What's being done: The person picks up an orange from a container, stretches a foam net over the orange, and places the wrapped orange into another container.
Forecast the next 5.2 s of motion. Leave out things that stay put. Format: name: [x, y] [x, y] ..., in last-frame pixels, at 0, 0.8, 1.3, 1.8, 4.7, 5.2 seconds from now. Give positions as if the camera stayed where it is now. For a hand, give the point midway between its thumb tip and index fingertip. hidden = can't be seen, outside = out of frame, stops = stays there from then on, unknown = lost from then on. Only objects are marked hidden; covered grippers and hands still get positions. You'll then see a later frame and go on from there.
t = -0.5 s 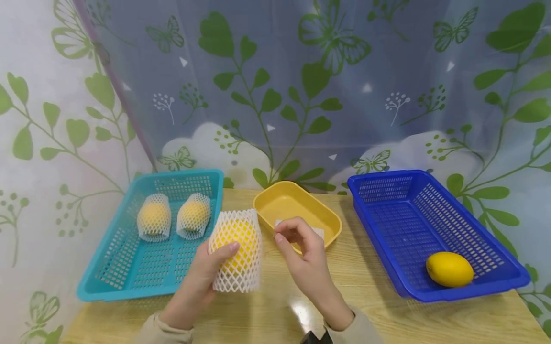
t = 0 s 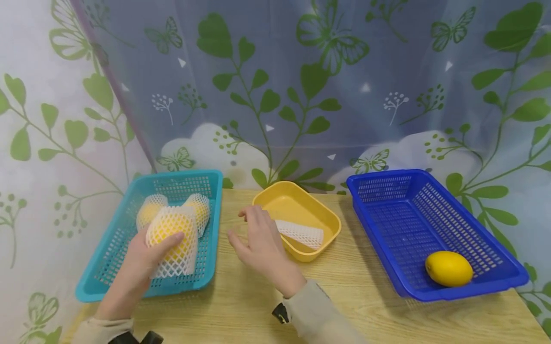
orange in white foam net: [172, 239] [144, 254] [149, 259] [146, 260] [136, 265] [136, 265]
left hand: [183, 225] [149, 240] [155, 253] [157, 245] [378, 237] [379, 236]
right hand: [237, 221] [216, 241] stops

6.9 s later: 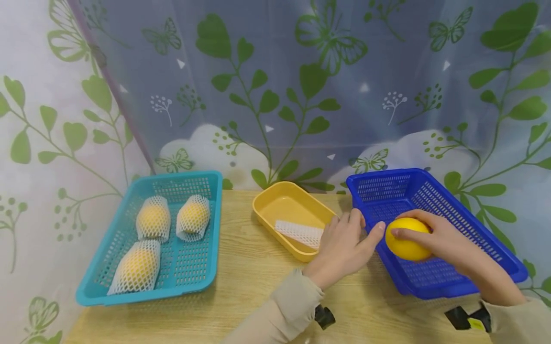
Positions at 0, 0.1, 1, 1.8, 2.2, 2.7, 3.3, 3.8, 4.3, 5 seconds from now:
yellow orange: [410, 239] [405, 240] [335, 270] [310, 292] [307, 294] stops
left hand: [367, 226] [364, 227] [311, 269] [311, 286] [312, 287] [312, 288] [312, 286] [309, 280] [296, 261] [299, 225]
right hand: [390, 221] [386, 222] [327, 250] [306, 270] [305, 271] [306, 270] [314, 268] [315, 267] [319, 261] [307, 226]

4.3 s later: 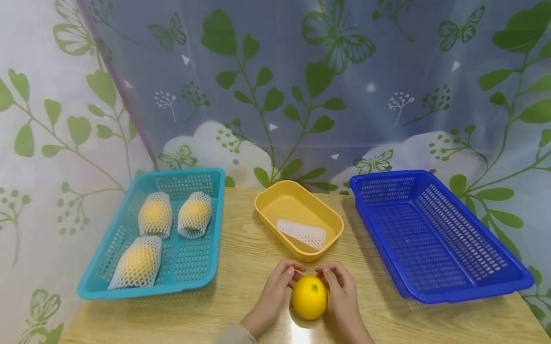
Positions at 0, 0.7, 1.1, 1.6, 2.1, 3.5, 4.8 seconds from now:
white foam net: [301, 233] [301, 233] [304, 234] [303, 234] [303, 234] [314, 208] [313, 251]
left hand: [297, 261] [301, 225] [303, 229] [300, 230] [300, 226] [305, 210] [305, 240]
right hand: [320, 262] [309, 226] [306, 230] [306, 233] [307, 230] [319, 207] [314, 238]

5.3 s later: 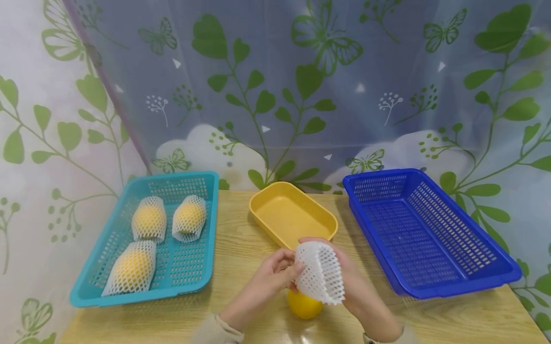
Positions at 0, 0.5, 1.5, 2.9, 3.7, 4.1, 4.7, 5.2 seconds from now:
white foam net: [319, 272] [319, 289] [300, 284] [307, 283] [306, 290] stops
left hand: [301, 257] [303, 269] [282, 266] [282, 254] [283, 260] [284, 265] [289, 273] [285, 267]
right hand: [304, 247] [302, 265] [316, 263] [318, 254] [318, 262] [316, 269] stops

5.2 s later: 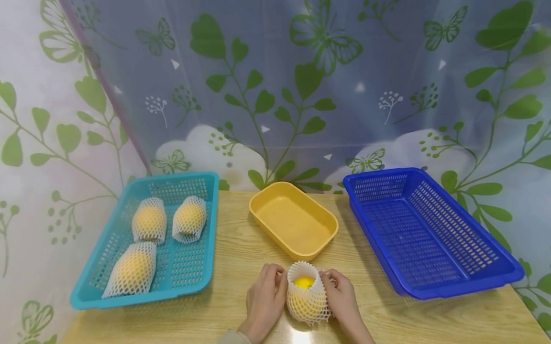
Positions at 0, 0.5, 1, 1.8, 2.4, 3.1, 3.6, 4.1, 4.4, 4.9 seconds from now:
yellow orange: [307, 297] [308, 297] [309, 295] [299, 287] [298, 285] [294, 286] [294, 288] [296, 288] [299, 283] [300, 276]
white foam net: [307, 295] [308, 295] [309, 295] [300, 287] [299, 287] [296, 289] [296, 290] [298, 290] [300, 285] [302, 279]
left hand: [286, 268] [307, 281] [311, 289] [304, 281] [303, 280] [294, 275] [295, 276] [291, 272] [286, 267] [287, 258]

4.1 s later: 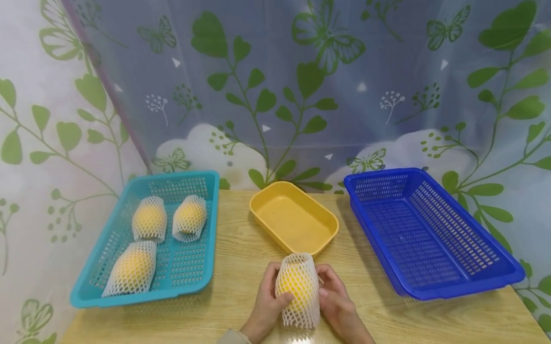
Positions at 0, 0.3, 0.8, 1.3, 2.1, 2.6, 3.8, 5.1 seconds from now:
yellow orange: [296, 288] [299, 283] [300, 276] [296, 272] [247, 255] [189, 238] [185, 251] hidden
white foam net: [298, 290] [301, 285] [302, 278] [296, 275] [248, 257] [190, 241] [186, 254] hidden
left hand: [291, 272] [286, 267] [287, 258] [289, 253] [254, 241] [199, 228] [186, 245] [206, 235]
right hand: [314, 276] [317, 273] [316, 266] [310, 263] [286, 243] unknown

